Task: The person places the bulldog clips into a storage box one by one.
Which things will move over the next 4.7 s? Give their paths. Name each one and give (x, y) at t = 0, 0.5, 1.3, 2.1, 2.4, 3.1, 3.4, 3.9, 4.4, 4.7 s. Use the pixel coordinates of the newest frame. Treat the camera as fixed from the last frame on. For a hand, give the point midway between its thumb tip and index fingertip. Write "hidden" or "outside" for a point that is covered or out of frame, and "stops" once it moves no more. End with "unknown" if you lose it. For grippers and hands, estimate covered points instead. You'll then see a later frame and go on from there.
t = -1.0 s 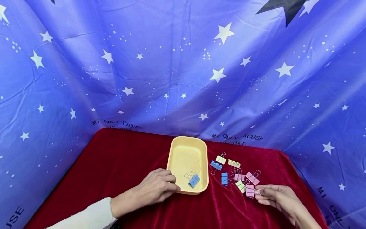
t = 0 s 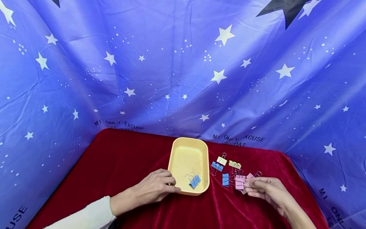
pink bulldog clip: (240, 183) (235, 178) (230, 172) (220, 169) (215, 168) (208, 162) (204, 162) (201, 161) stops
right hand: (254, 184) (248, 179) (242, 172) (232, 168) (227, 166) (220, 160) (216, 161) (213, 159) (210, 159) (210, 160)

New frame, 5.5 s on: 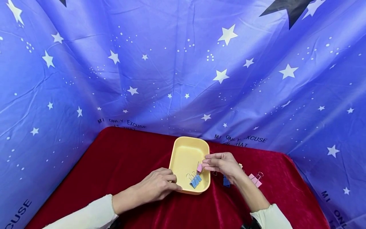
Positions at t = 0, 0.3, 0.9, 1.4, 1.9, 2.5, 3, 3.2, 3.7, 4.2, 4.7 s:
right hand: (211, 160) (211, 160) (217, 161) (220, 163) (226, 166) (232, 169) (237, 172) (239, 173) (242, 176) (243, 179) (241, 180)

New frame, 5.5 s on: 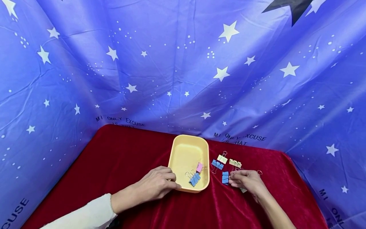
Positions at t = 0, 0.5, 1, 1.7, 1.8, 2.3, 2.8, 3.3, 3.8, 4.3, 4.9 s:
blue bulldog clip: (225, 177) (225, 177) (225, 177) (225, 177) (225, 177) (224, 176) (222, 174) (221, 172) (219, 169) (218, 167) (214, 163)
right hand: (236, 176) (237, 176) (237, 176) (237, 175) (237, 174) (236, 174) (234, 173) (234, 171) (232, 169) (232, 166) (228, 162)

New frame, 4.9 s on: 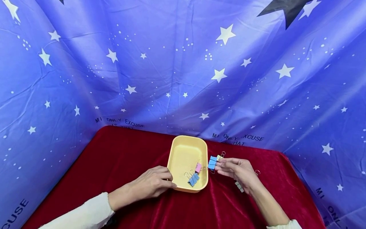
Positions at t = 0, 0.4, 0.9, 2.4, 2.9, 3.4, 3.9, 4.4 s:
blue bulldog clip: (212, 163) (206, 161) (198, 161) (184, 163) (181, 162) (181, 162) (181, 170) (181, 170)
right hand: (226, 162) (219, 160) (211, 160) (197, 162) stops

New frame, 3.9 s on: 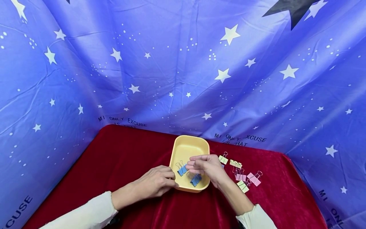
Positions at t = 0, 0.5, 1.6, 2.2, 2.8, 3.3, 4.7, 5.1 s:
right hand: (197, 161) (199, 162) (207, 164) (212, 162) (213, 163) (216, 164) (224, 170) (225, 172)

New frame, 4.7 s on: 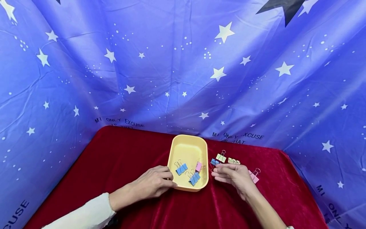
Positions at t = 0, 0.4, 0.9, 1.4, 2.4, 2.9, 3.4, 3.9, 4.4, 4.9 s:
right hand: (222, 168) (223, 170) (229, 172) (236, 173) (254, 178) (258, 182) (259, 185) (256, 183) (254, 182) (253, 181)

